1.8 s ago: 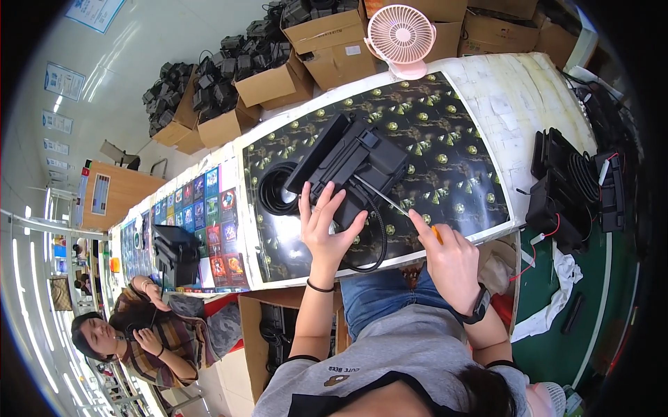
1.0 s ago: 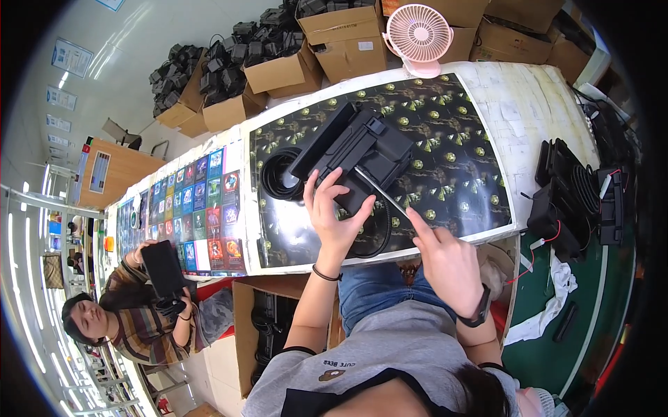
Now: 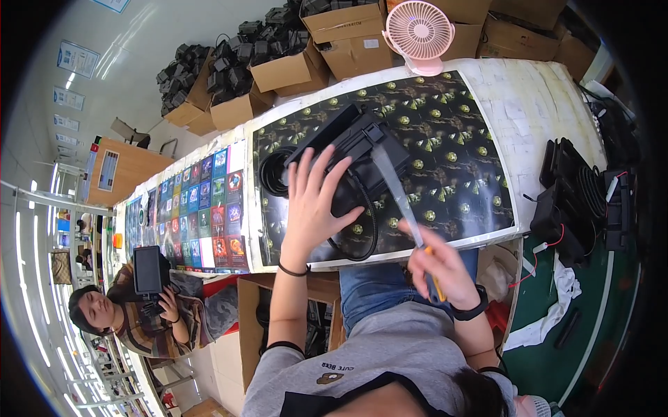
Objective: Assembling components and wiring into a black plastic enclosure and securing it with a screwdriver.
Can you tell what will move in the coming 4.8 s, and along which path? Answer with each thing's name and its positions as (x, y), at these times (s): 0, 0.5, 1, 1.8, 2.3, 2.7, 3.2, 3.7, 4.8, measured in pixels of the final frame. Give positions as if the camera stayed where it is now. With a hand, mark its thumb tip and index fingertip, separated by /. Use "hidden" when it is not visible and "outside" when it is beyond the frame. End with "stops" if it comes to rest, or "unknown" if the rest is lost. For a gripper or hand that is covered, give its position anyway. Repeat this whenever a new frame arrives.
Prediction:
long screwdriver-like tool with orange handle: (413, 227) (434, 190) (451, 187) (454, 154) (595, 147) (625, 208) (598, 187) (572, 135) (625, 243)
black plastic enclosure with cable: (350, 160) (347, 164) (360, 174) (386, 209) (342, 172) (273, 181) (283, 177) stops
black plastic enclosure with cable: (566, 201) (566, 201) (566, 201) (566, 201) (566, 201) (566, 201) (542, 211) (432, 209) (407, 200)
black plastic enclosure with cable: (619, 208) (619, 208) (619, 208) (619, 208) (619, 208) (611, 204) (607, 190) (503, 145) (503, 145)
left hand: (354, 203)/(345, 161) (333, 209)/(341, 157) (365, 184)/(360, 145) (367, 226)/(365, 193) (335, 162)/(325, 138) (290, 149)/(279, 129) (502, 228)/(524, 216) (356, 242)/(377, 220) (333, 231)/(355, 219)
right hand: (414, 251)/(399, 220) (424, 211)/(426, 179) (437, 200)/(446, 170) (415, 185)/(425, 162) (583, 162)/(591, 152) (610, 227)/(625, 222) (591, 220)/(604, 204) (574, 173)/(571, 152) (621, 270)/(626, 268)

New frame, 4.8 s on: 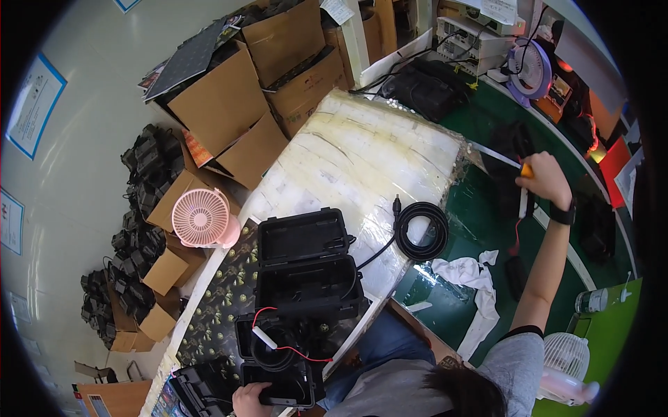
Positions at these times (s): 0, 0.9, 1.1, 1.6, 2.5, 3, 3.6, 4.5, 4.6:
long screwdriver-like tool with orange handle: (504, 160) (431, 78) (428, 83) (432, 80) (456, 103) (559, 171) (544, 174) (357, 275) (294, 276)
black plastic enclosure with cable: (277, 362) (276, 359) (277, 359) (276, 362) (276, 365) (279, 365) (276, 365) (265, 381) (262, 387)
black plastic enclosure with cable: (511, 167) (477, 254) stops
black plastic enclosure with cable: (426, 91) (414, 85) (416, 85) (424, 87) (347, 176) stops
black plastic enclosure with cable: (596, 230) (596, 230) (596, 230) (596, 230) (596, 230) (590, 213) (573, 209) (535, 244) (535, 244)
left hand: (262, 400)/(268, 384) (265, 400)/(271, 386) (266, 400)/(270, 385) (270, 400)/(276, 385) (270, 396)/(271, 384) (267, 398)/(271, 388) (270, 399)/(274, 392) (294, 404)/(281, 394) (291, 409)/(278, 401)
right hand: (521, 183)/(526, 171) (422, 98)/(439, 73) (424, 105)/(444, 77) (432, 105)/(455, 84) (440, 124)/(438, 118) (555, 189)/(562, 191) (549, 193)/(558, 198) (353, 283)/(339, 265) (313, 289)/(299, 271)

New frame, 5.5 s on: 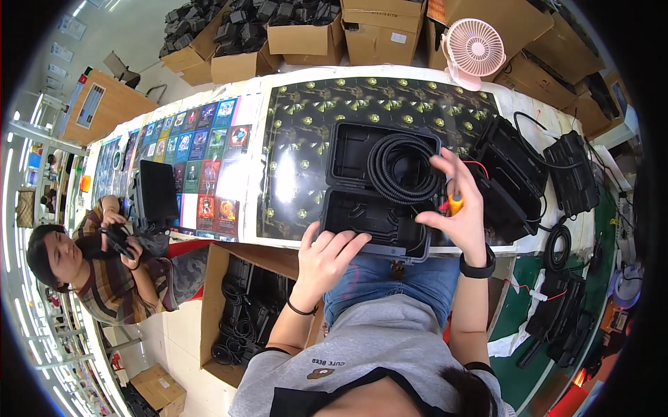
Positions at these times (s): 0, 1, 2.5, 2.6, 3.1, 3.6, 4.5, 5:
long screwdriver-like tool with orange handle: (453, 186) (430, 147) (432, 153) (434, 153) (441, 157) (441, 160) (451, 162) (447, 162)
black plastic enclosure with cable: (380, 190) (349, 186) (370, 187) (370, 187) (371, 189) (372, 188) (377, 185) (371, 187)
left hand: (349, 247)/(364, 234) (337, 250)/(348, 231) (354, 223)/(354, 210) (357, 220)/(358, 203) (389, 225)/(399, 213) (387, 223)/(395, 212) (385, 218)/(400, 210) (397, 274)/(417, 240)
right hand: (419, 211)/(437, 164) (405, 165)/(409, 147) (424, 165)/(438, 141) stops

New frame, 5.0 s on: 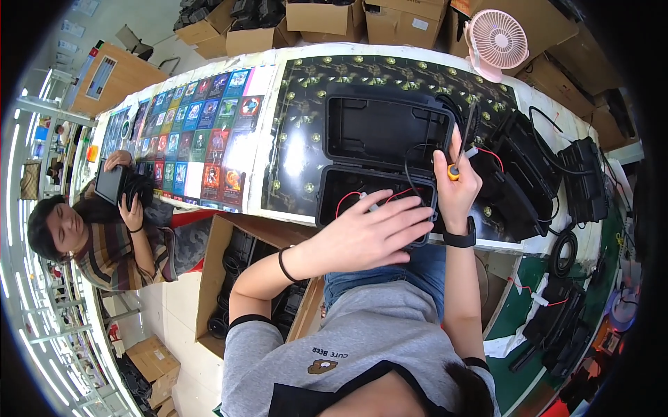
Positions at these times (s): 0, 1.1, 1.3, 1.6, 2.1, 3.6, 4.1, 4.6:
long screwdriver-like tool with orange handle: (462, 148) (411, 94) (395, 90) (394, 85) (416, 109) (408, 111) (417, 119) (415, 124)
black plastic enclosure with cable: (383, 165) (339, 154) (342, 159) (337, 168) (332, 165) (336, 154) stops
left hand: (402, 258)/(426, 224) (362, 212)/(370, 199) (363, 216)/(372, 202) (368, 224)/(376, 210) (365, 221)/(370, 195) (303, 181)/(289, 174) (330, 195)/(290, 160) (329, 198)/(300, 167)
right hand: (436, 151)/(456, 125) (385, 129)/(389, 88) (374, 113)/(380, 85) (379, 126)/(375, 95) (389, 151)/(380, 132) (389, 136)/(386, 137) (391, 140)/(388, 137) (387, 160)/(392, 139)

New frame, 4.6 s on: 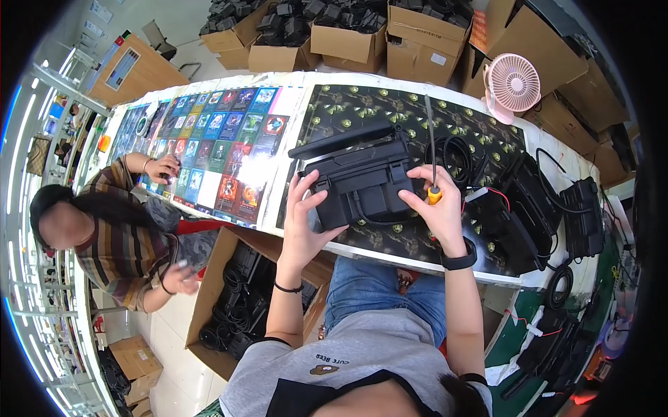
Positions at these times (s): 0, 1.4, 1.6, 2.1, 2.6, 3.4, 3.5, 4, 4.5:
long screwdriver-like tool with orange handle: (433, 162) (377, 166) (364, 176) (384, 158) (403, 210) (404, 215) (397, 214) (390, 218) (389, 228)
black plastic enclosure with cable: (357, 179) (350, 180) (345, 175) (344, 165) (350, 157) (352, 161) (348, 160) (346, 160) (344, 163)
left hand: (345, 224)/(324, 192) (342, 225)/(327, 198) (341, 217)/(324, 184) (347, 205)/(327, 175) (360, 190)/(355, 167) (328, 163)/(323, 142) (328, 175)/(307, 143) (332, 184)/(292, 154) (333, 187)/(292, 165)
right hand: (404, 193)/(411, 174) (392, 175)/(391, 160) (391, 183)/(388, 159) (399, 176)/(401, 153) (426, 235)/(432, 212) (420, 242)/(427, 222) (417, 241)/(420, 223) (405, 245)/(408, 223) (407, 256)/(408, 233)

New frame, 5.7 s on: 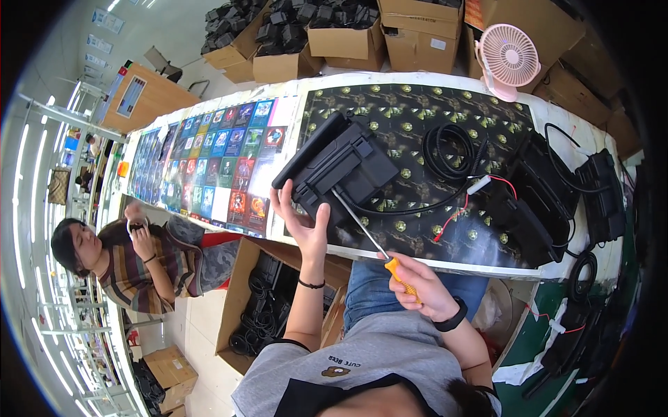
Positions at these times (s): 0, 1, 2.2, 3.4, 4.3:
long screwdriver-like tool with orange handle: (376, 245) (403, 115) (448, 115) (414, 136) (535, 191)
black plastic enclosure with cable: (338, 167) (343, 197) (338, 205) (298, 188) (195, 170)
left hand: (327, 204)/(286, 180) (306, 224)/(266, 183) (335, 254)/(247, 258) (305, 224)/(244, 226) (183, 188)/(168, 189)
right hand: (396, 269)/(381, 256) (384, 166)/(397, 133) (397, 175)/(422, 140) (419, 168)/(433, 142) (519, 207)/(530, 196)

